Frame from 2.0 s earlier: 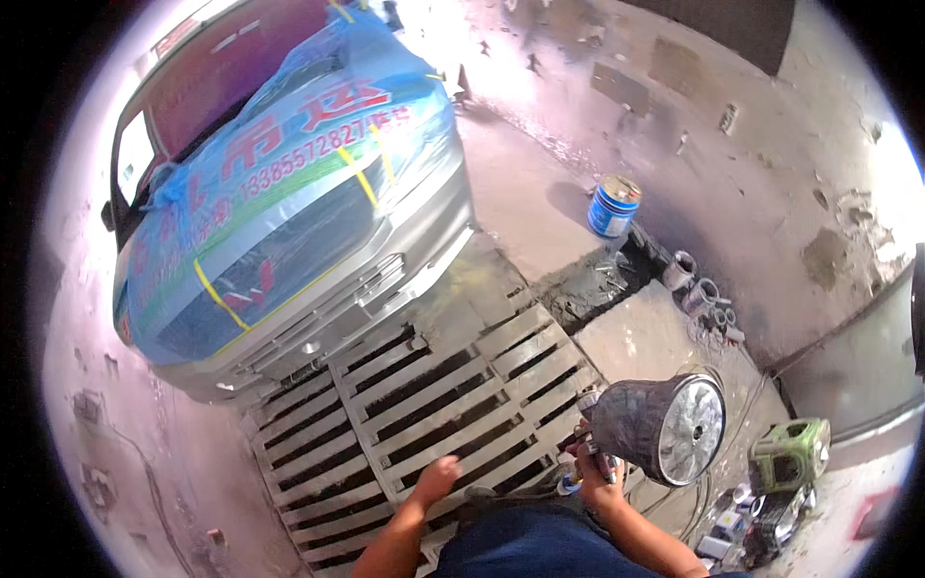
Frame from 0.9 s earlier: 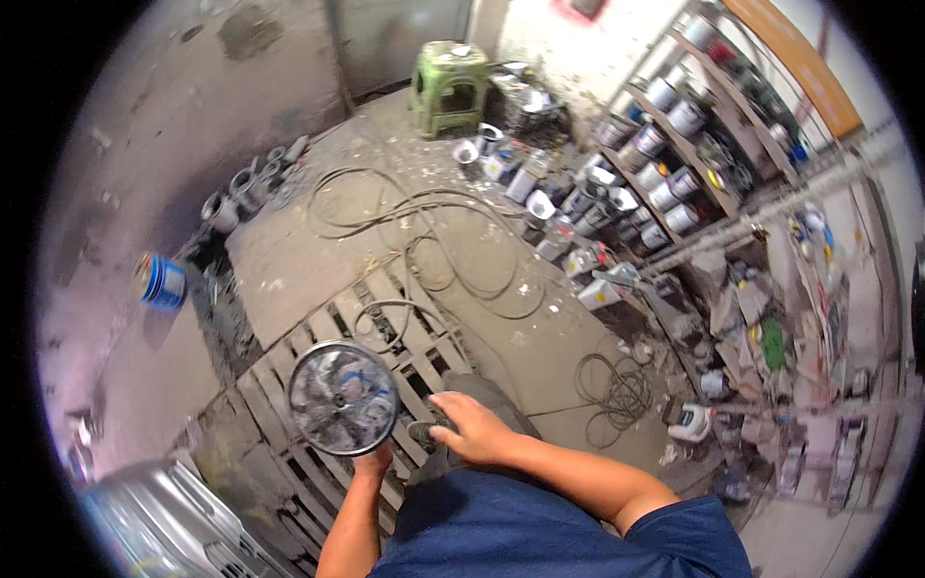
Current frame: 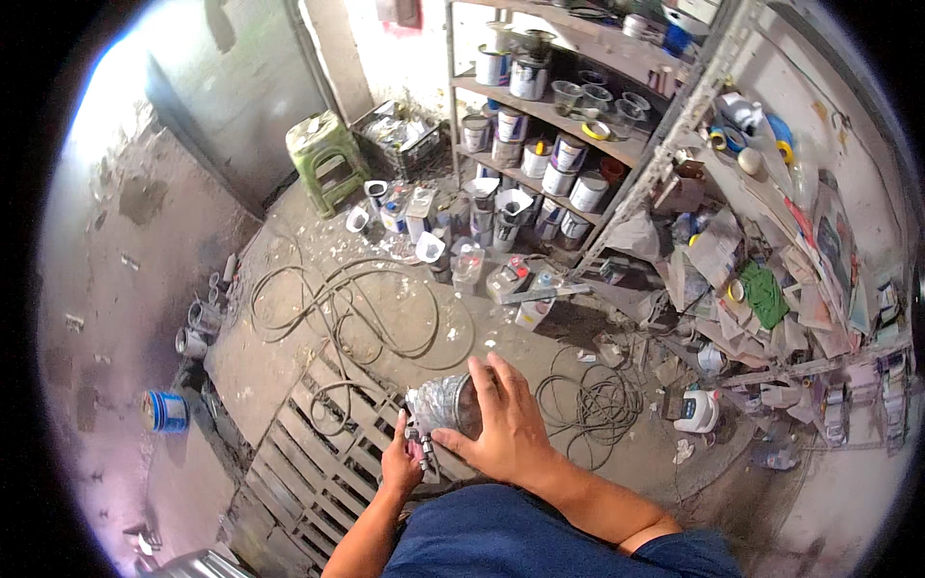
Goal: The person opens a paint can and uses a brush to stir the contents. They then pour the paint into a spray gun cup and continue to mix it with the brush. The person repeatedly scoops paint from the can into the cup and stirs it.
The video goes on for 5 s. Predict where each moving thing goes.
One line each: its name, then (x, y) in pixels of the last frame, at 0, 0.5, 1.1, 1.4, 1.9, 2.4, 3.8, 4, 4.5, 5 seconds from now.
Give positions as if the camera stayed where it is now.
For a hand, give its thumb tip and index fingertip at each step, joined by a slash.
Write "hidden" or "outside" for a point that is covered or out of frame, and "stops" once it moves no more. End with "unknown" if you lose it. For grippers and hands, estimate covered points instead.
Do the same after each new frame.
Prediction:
spray gun with metal cup: (431, 409) (524, 358) (505, 308) (492, 283) (494, 245) (533, 247) (407, 190) (394, 206) (395, 238) (394, 261)
round black cup lid: (471, 407) (572, 362) (553, 304) (539, 274) (528, 235) (548, 222) (416, 153) (398, 158) (477, 181) (473, 306)
left hand: (414, 444)/(399, 411) (478, 398)/(472, 364) (474, 357)/(470, 324) (465, 343)/(460, 306) (505, 288)/(486, 224) (537, 286)/(524, 232) (421, 241)/(427, 193) (411, 261)/(434, 209) (395, 254)/(390, 217) (401, 272)/(382, 248)
right hand: (439, 436)/(477, 362) (552, 375)/(592, 318) (514, 291)/(548, 251) (499, 251)/(532, 219) (498, 232)/(530, 200) (538, 233)/(560, 196) (409, 195)/(389, 149) (399, 183)/(363, 168) (460, 202)/(477, 171) (478, 296)/(478, 303)

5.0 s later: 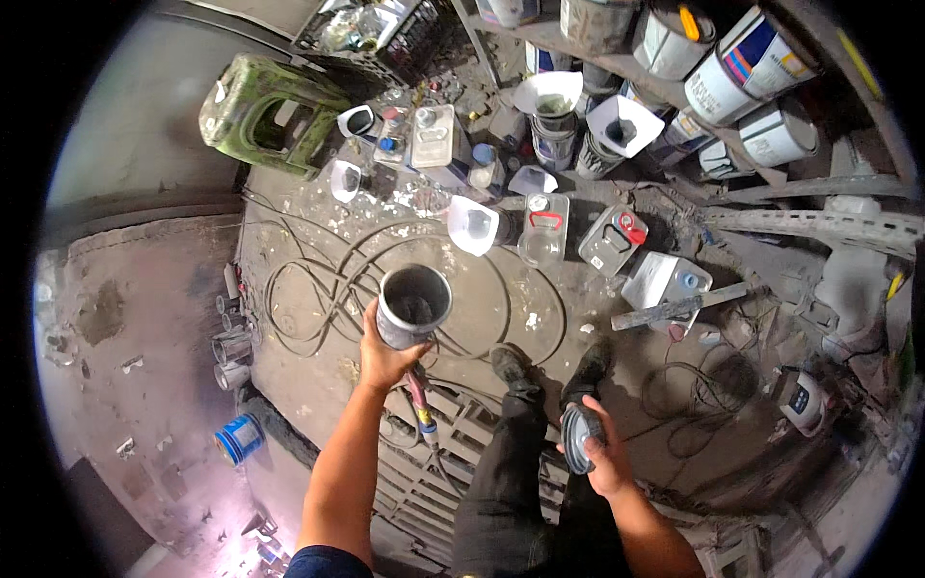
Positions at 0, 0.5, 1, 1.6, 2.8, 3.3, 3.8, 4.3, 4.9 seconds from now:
spray gun with metal cup: (409, 321) (431, 274) (432, 266) (433, 263) stops
left hand: (429, 344)/(380, 297) (450, 287)/(407, 260) (451, 282)/(410, 256) (450, 279)/(411, 252) (451, 272)/(408, 239) (452, 272)/(409, 239) (451, 274)/(407, 241) stops
right hand: (591, 442)/(585, 400) (586, 419)/(574, 400) (589, 418)/(573, 401) (587, 418)/(571, 401) (591, 418)/(575, 398) stops

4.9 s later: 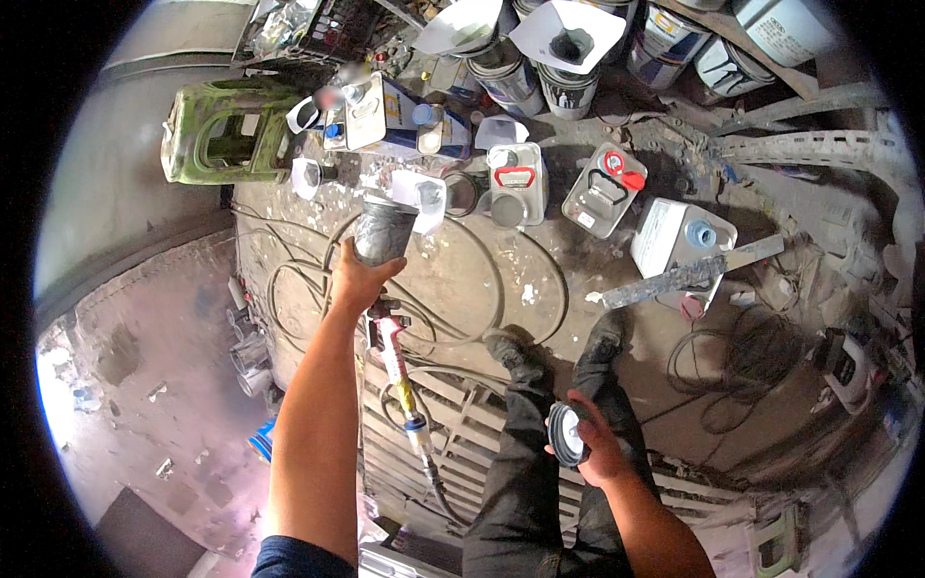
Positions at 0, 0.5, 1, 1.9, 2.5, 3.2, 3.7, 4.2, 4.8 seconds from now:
spray gun with metal cup: (380, 249) (364, 257) (253, 366) (190, 485) (205, 502) (274, 489) (307, 460) (319, 448) (313, 452)
round black cup lid: (567, 433) (538, 440) (333, 494) (168, 507) (187, 500) (211, 473) (246, 445) (254, 436) (258, 449)
left hand: (401, 265)/(352, 242) (387, 272)/(359, 247) (266, 408)/(245, 341) (192, 497)/(192, 480) (214, 519)/(212, 490) (273, 488)/(277, 486) (300, 454)/(306, 454) (314, 444)/(318, 445) (313, 455)/(315, 458)
right hand: (585, 425)/(571, 396) (558, 428)/(545, 398) (335, 482)/(320, 442) (147, 483)/(175, 500) (171, 484)/(186, 497) (200, 466)/(213, 471) (240, 439)/(253, 442) (249, 430)/(261, 432) (252, 444)/(264, 445)

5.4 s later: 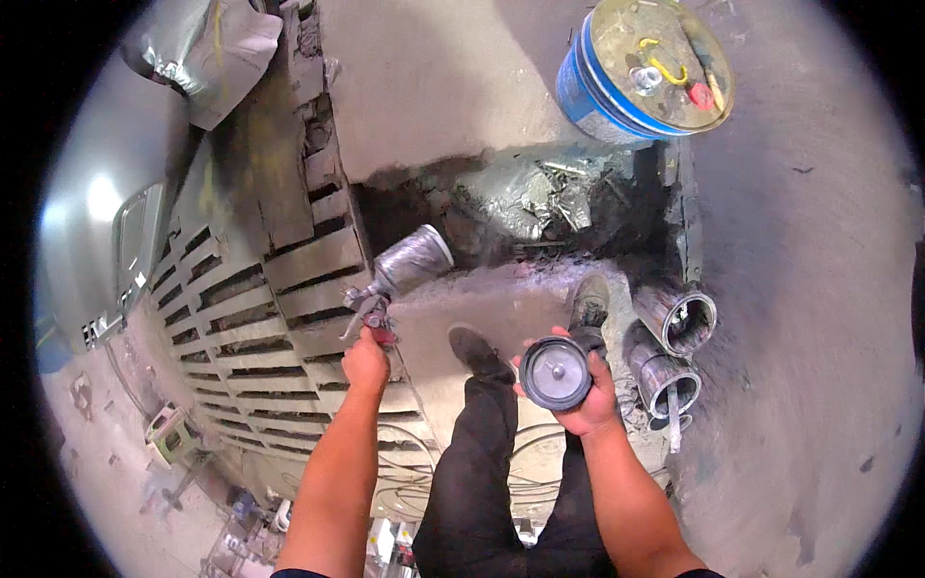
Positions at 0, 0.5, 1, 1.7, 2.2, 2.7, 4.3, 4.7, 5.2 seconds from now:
spray gun with metal cup: (402, 270) (425, 261) (483, 289) (455, 294) (454, 283) (486, 277) (500, 260) (498, 275) (493, 286)
round black cup lid: (556, 373) (596, 340) (574, 326) (516, 315) (506, 307) (522, 315) (504, 315) (481, 333) (482, 352)
large blue can with yellow handle: (643, 69) (643, 69) (643, 69) (643, 69) (643, 69) (643, 69) (634, 80) (565, 142) (551, 174)
small paintbrush: (705, 69) (705, 69) (705, 69) (705, 69) (694, 48) (695, 38) (658, 39) (554, 124) (499, 240)
small red cap: (699, 95) (699, 95) (699, 95) (699, 95) (699, 95) (688, 70) hidden hidden hidden
left hand: (375, 346)/(368, 339) (410, 336)/(400, 332) (503, 355)/(503, 346) (457, 336)/(455, 325) (471, 329)/(466, 320) (481, 328)/(476, 314) (481, 326)/(473, 309) (463, 339)/(459, 322) (464, 351)/(462, 341)
right hand: (598, 354)/(556, 330) (625, 319)/(591, 303) (607, 300)/(571, 299) (712, 117)/(714, 116) (700, 90)/(701, 86) (688, 71)/(691, 61) (664, 83)/(663, 85) (566, 185)/(566, 181) (512, 275)/(515, 263)

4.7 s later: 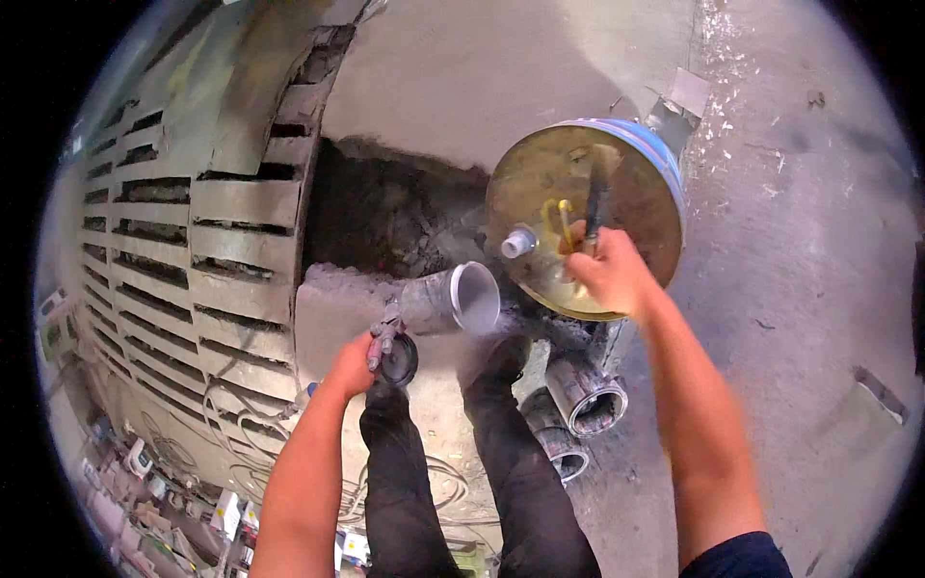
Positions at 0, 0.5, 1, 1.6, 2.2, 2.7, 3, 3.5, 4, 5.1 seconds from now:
spray gun with metal cup: (437, 305) (422, 309) (424, 314) (475, 298) (418, 319) (400, 324) (401, 317) (421, 321) (421, 316) (430, 319)
round black cup lid: (397, 358) (388, 373) (392, 378) (441, 357) (415, 377) (404, 381) (400, 376) (392, 366) (378, 353) (381, 353)
large blue can with yellow handle: (587, 217) (547, 233) (546, 234) (658, 205) (670, 178) stops
small paintbrush: (596, 199) (467, 278) (478, 286) (694, 199) (731, 173) (748, 180) (790, 220) (506, 360) (526, 335) (513, 330)
left hand: (377, 359)/(378, 338) (369, 366)/(370, 354) (377, 363)/(375, 358) (416, 358)/(416, 339) (380, 370)/(376, 356) (366, 375)/(364, 356) (362, 369)/(359, 356) (360, 367)/(360, 345) (352, 353)/(358, 337) (355, 350)/(363, 336)
right hand: (572, 264)/(569, 257) (460, 318)/(465, 304) (472, 326)/(478, 311) (670, 249)/(665, 245) (711, 203)/(709, 193) (719, 187)/(715, 177) (756, 220)/(745, 235) (576, 399)/(563, 366) (583, 391)/(558, 361) (562, 388)/(544, 366)

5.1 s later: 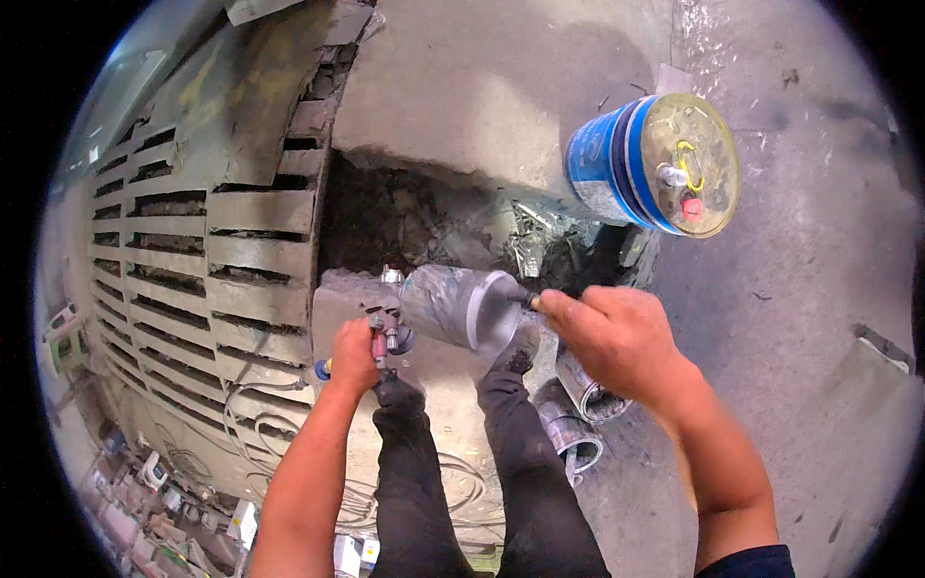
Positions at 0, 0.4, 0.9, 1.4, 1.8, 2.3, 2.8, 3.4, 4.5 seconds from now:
spray gun with metal cup: (444, 306) (449, 302) (445, 307) (441, 294) (450, 303) (455, 298) (471, 300) (460, 306) (450, 294)
round black cup lid: (399, 340) (402, 334) (405, 340) (406, 341) (412, 346) (417, 358) (424, 368) (412, 357) (397, 319)
small paintbrush: (519, 296) (509, 323) (500, 303) (502, 328) (545, 289) (518, 327) (512, 297) (497, 295) (552, 318)
left hand: (374, 337)/(382, 324) (380, 335)/(387, 321) (381, 343)/(387, 324) (380, 339)/(384, 322) (383, 347)/(386, 331) (391, 356)/(394, 336) (403, 358)/(405, 343) (392, 350)/(394, 336) (378, 325)/(384, 310)
right hand: (566, 346)/(548, 325) (528, 346)/(516, 333) (527, 307)/(519, 314) (572, 334)/(563, 323) (592, 323)/(585, 314) (594, 322)/(603, 323) (575, 305)/(580, 305) (538, 311)/(525, 294) (599, 362)/(592, 337)

